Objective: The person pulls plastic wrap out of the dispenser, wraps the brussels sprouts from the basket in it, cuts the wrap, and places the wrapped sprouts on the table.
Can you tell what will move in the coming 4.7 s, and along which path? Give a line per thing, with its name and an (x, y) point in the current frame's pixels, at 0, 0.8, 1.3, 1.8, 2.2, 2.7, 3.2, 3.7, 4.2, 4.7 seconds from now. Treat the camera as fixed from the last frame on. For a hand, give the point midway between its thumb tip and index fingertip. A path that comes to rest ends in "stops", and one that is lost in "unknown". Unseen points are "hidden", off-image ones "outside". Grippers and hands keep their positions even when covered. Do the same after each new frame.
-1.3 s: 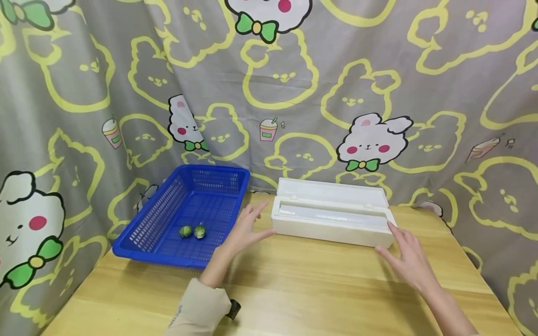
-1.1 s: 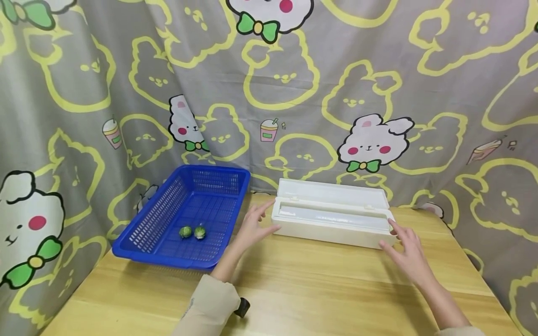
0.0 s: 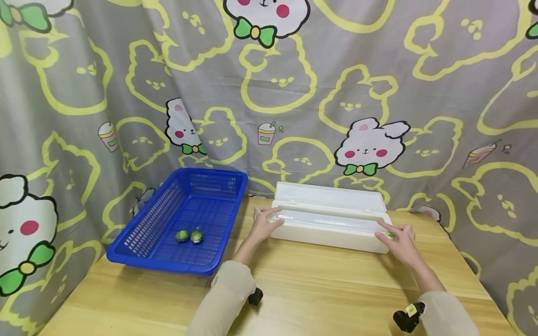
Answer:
clear plastic wrap sheet: (330, 222) (331, 221) (331, 218) (331, 215) (332, 211) (334, 205) (336, 202) (336, 199) (336, 197) (336, 194)
left hand: (283, 215) (283, 214) (282, 209) (280, 203) (276, 195) (275, 184) (275, 176) (275, 171) (274, 167) (272, 161)
right hand: (381, 228) (382, 231) (385, 223) (385, 212) (391, 206) (397, 198) (402, 193) (405, 186) (410, 180) (414, 174)

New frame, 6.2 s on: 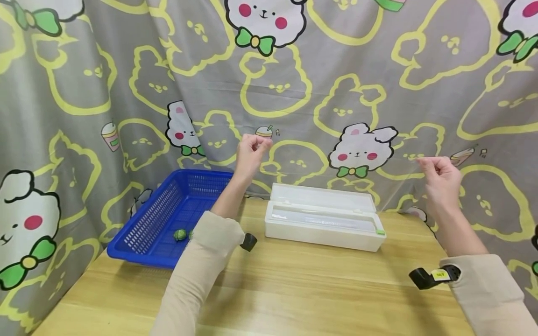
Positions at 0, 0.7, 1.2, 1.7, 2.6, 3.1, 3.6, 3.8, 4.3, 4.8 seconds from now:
clear plastic wrap sheet: (335, 182) (337, 203) (334, 231) (332, 249) (326, 270) (326, 272) (325, 271) (324, 272) (325, 273) (324, 278)
left hand: (271, 142) (266, 184) (260, 228) (258, 261) (269, 314) (274, 307) (266, 306) (263, 308) (274, 290) (266, 292)
right hand: (422, 158) (431, 204) (430, 257) (420, 292) (384, 333) outside (385, 333) (385, 332) (374, 309) (377, 310)

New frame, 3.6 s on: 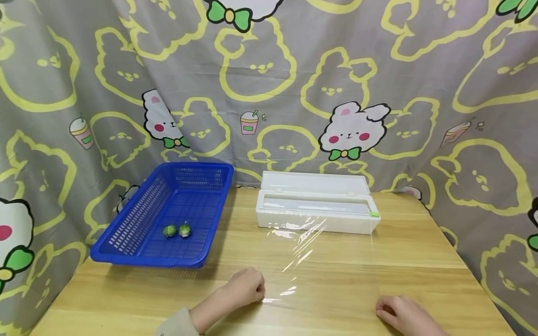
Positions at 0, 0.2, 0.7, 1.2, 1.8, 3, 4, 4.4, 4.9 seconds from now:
left hand: (259, 300) (256, 302) (266, 283) (259, 286) (261, 273) (172, 215) (182, 228) (176, 234) (171, 236)
right hand: (379, 318) (379, 317) (368, 296) (371, 296) stops

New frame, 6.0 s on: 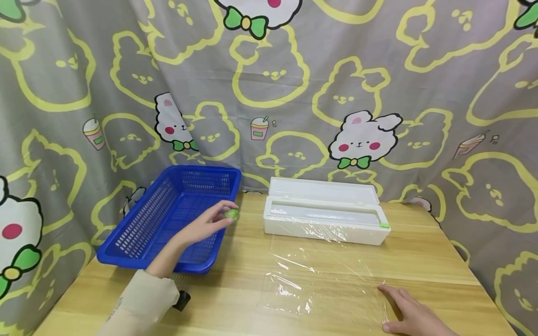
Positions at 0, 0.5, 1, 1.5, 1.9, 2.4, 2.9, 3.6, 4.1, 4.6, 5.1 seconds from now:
green brussels sprout: (231, 215) (285, 262) (320, 279) (321, 281) (321, 284) stops
clear plastic wrap sheet: (324, 273) (324, 273) (324, 273) (324, 273) (324, 273) (324, 273) (326, 273) (324, 273) (324, 270) (323, 264) (323, 262)
left hand: (234, 216) (290, 266) (325, 286) (326, 288) (326, 292) (300, 291) (267, 311) (267, 307) (268, 301) (267, 282) (269, 269)
right hand: (384, 310) (385, 310) (383, 309) (383, 309) (384, 309) (385, 307) (392, 307) (379, 328) (379, 327) (382, 310) (379, 296)

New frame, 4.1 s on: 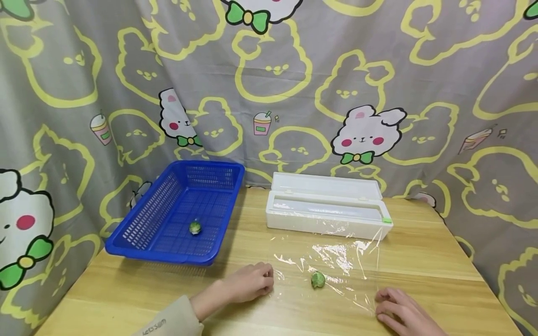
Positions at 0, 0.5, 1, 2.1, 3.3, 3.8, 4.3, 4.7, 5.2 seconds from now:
clear plastic wrap sheet: (325, 264) (324, 259) (324, 256) (325, 257) (325, 256) (328, 258) (330, 258) (330, 258) (328, 253)
left hand: (269, 294) (269, 275) (271, 263) (273, 262) (269, 272) (299, 275) (318, 282) stops
right hand: (379, 320) (382, 304) (379, 291) (375, 284) (378, 288) (378, 289) (378, 289) (381, 279) (334, 275)

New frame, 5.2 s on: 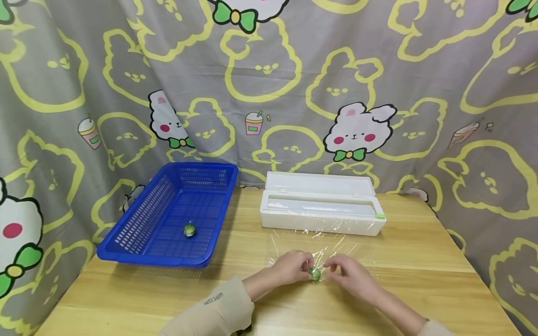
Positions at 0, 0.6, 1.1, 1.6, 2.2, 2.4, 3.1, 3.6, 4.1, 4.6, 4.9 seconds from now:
green brussels sprout: (315, 274) (313, 273) (311, 268) (314, 263) (313, 262) (312, 262) (312, 258) (312, 253) (313, 251) (312, 248) (311, 247)
clear plastic wrap sheet: (322, 251) (320, 248) (320, 245) (319, 239) (319, 239) (320, 239) (320, 239) (319, 236) stops
left hand: (312, 277) (310, 277) (311, 265) (313, 265) (311, 265) (311, 264) (312, 258) (312, 258) (312, 253) (310, 249) (310, 248)
right hand: (328, 272) (313, 277) (315, 270) (314, 261) (315, 257) (316, 256) (314, 261) (314, 256) (313, 256) (313, 253) (312, 250)

